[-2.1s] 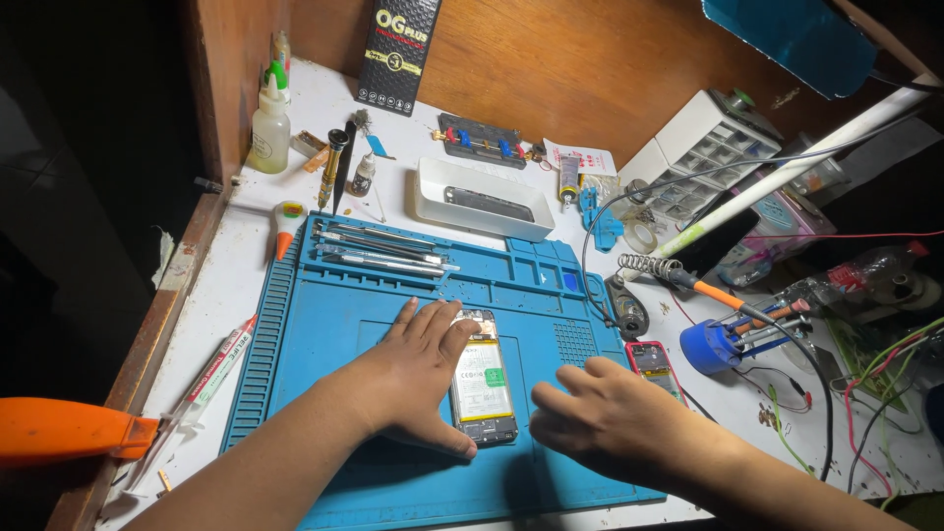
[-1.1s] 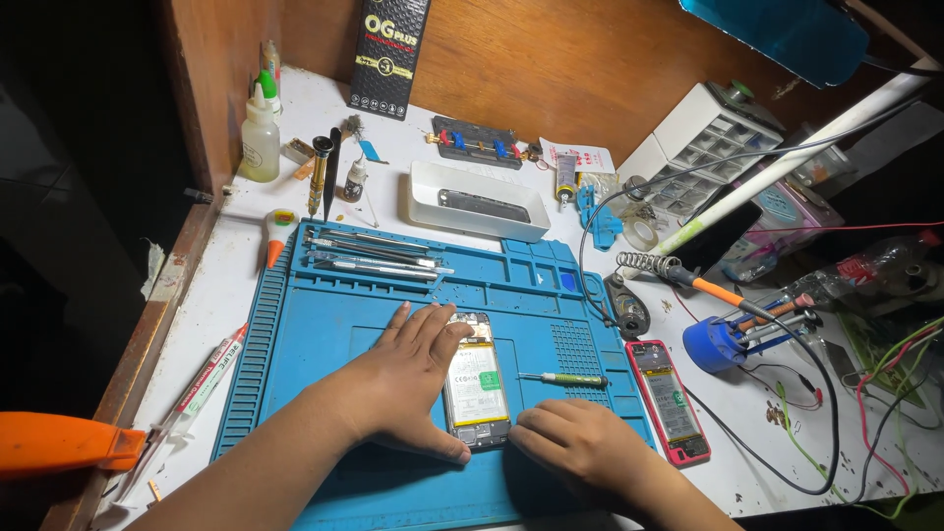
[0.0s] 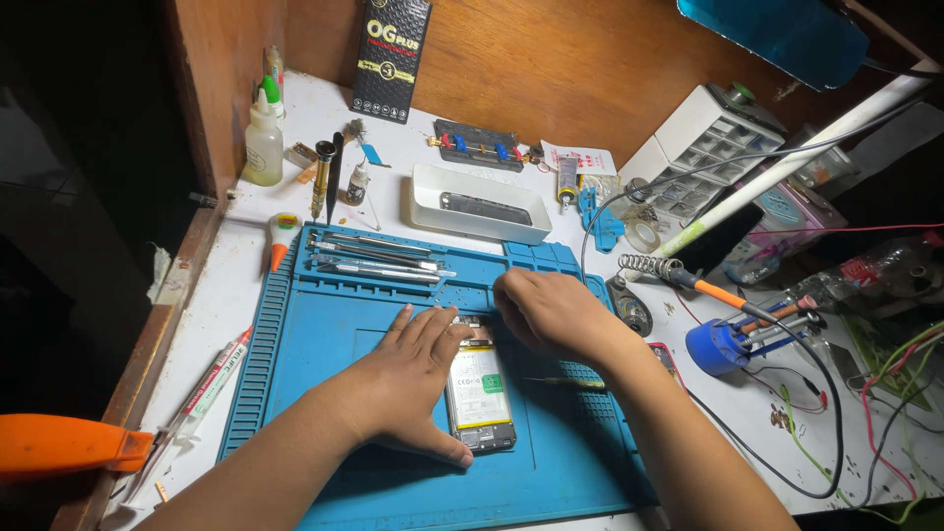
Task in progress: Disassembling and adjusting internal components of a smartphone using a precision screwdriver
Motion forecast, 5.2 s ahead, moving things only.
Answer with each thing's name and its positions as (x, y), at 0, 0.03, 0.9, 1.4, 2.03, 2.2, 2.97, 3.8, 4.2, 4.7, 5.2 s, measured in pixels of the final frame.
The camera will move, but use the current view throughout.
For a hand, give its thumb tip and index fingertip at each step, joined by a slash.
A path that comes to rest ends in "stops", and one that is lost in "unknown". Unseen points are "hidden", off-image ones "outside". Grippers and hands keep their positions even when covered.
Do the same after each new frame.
green precision screwdriver: (572, 382) (572, 382) (565, 384) (558, 435) (541, 432) (534, 435) (514, 437) hidden hidden hidden hidden
right hand: (515, 309)/(511, 309) (508, 304)/(507, 302) (573, 400)/(575, 380) (569, 442)/(560, 420) (546, 435)/(559, 430) (537, 444)/(558, 437) (522, 437)/(564, 447) (510, 444)/(530, 433) (523, 439)/(551, 443) (521, 441)/(543, 441) (512, 440)/(532, 436)

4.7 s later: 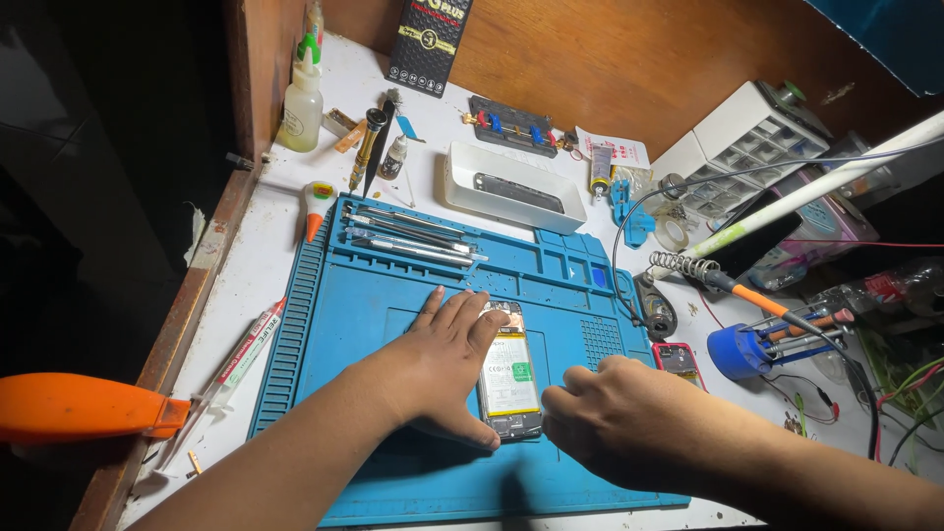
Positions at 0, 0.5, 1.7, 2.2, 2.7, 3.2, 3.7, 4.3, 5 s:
green precision screwdriver: hidden hidden hidden (588, 406) (627, 422) (627, 422) (627, 422) (627, 422) (609, 413)
right hand: (558, 432)/(579, 433) (551, 431)/(570, 428) (543, 426)/(552, 411) (596, 410)/(592, 413) (540, 444)/(533, 420) (538, 436)/(530, 429) (535, 423)/(544, 425) (530, 268)/(536, 274) (586, 384)/(596, 372)

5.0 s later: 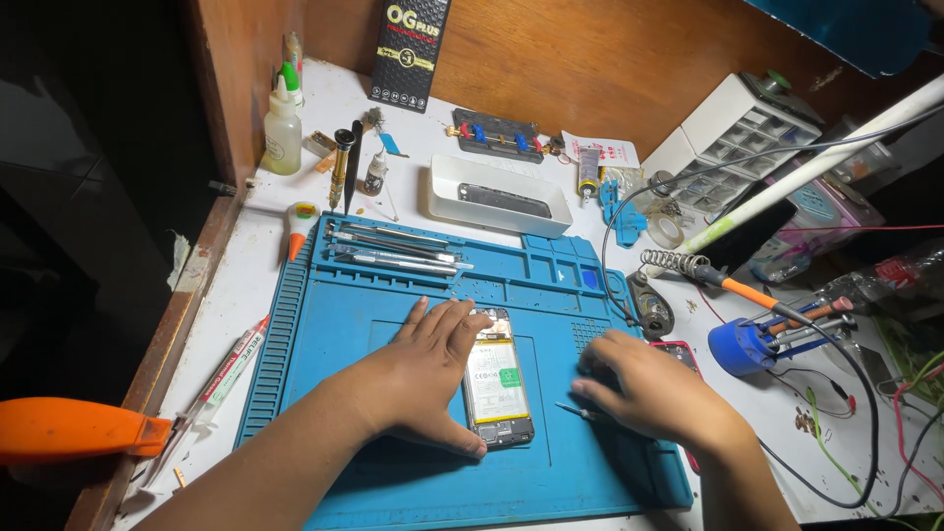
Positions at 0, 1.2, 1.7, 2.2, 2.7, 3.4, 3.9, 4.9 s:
green precision screwdriver: (594, 416) (563, 427) (540, 418) (531, 411) hidden hidden (534, 415) (531, 421)
right hand: (576, 388)/(588, 375) (574, 438)/(572, 433) (556, 411)/(588, 423) (543, 418)/(579, 424) (554, 424)/(558, 417) (555, 422)/(570, 422) (543, 422)/(571, 428) (538, 436)/(561, 433)

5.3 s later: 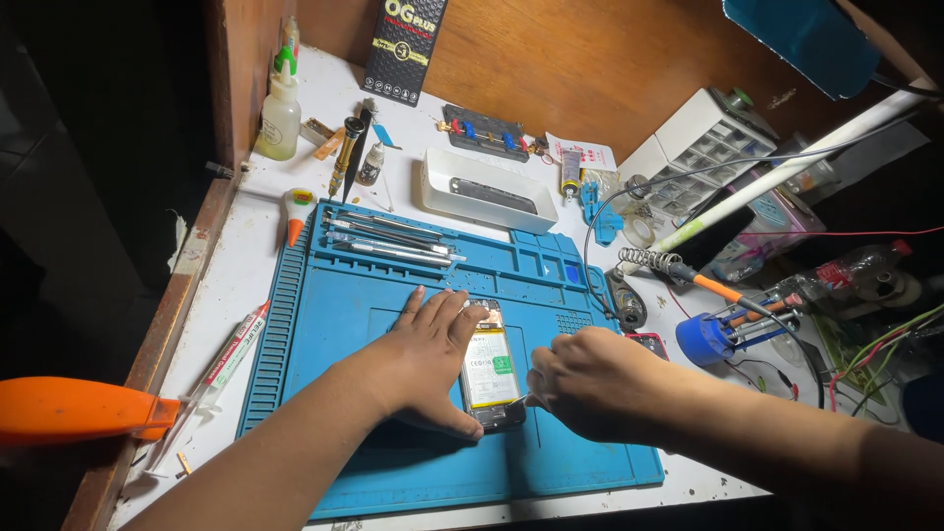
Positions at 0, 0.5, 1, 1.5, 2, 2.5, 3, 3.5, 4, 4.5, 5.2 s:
green precision screwdriver: (529, 398) (533, 398) (537, 397) (553, 380) (568, 365) (560, 366) (562, 360) (571, 376) (549, 387) (536, 393) (532, 393)
left hand: (481, 440)/(484, 309) (483, 439)/(486, 307) (548, 392)/(562, 384) (525, 392)/(535, 395) (548, 395)/(537, 391) (548, 404)/(533, 396) (543, 384)/(553, 387) (555, 406)/(541, 402) (476, 336)/(460, 322) (471, 324)/(453, 321) (465, 321)/(460, 300)
right hand: (533, 398)/(555, 393) (525, 396)/(526, 387) (577, 344)/(561, 352) (597, 309)/(578, 314) (553, 359)/(606, 378) (542, 366)/(564, 376) (559, 372)/(561, 362) (562, 362)/(610, 396) (556, 373)/(600, 390) (548, 397)/(570, 396) (533, 390)/(563, 385)

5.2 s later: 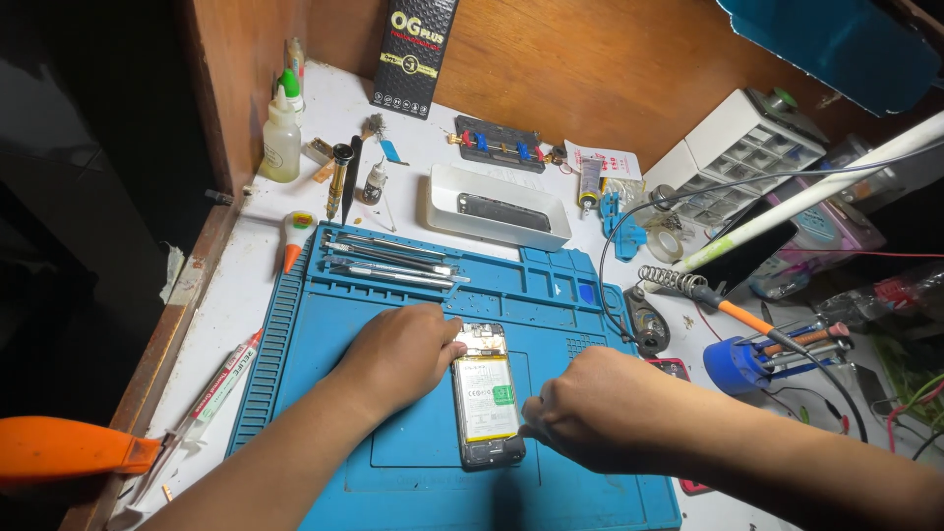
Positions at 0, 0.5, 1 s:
right hand: (526, 430)/(560, 425) (540, 422)/(542, 423) (537, 443)/(560, 446)

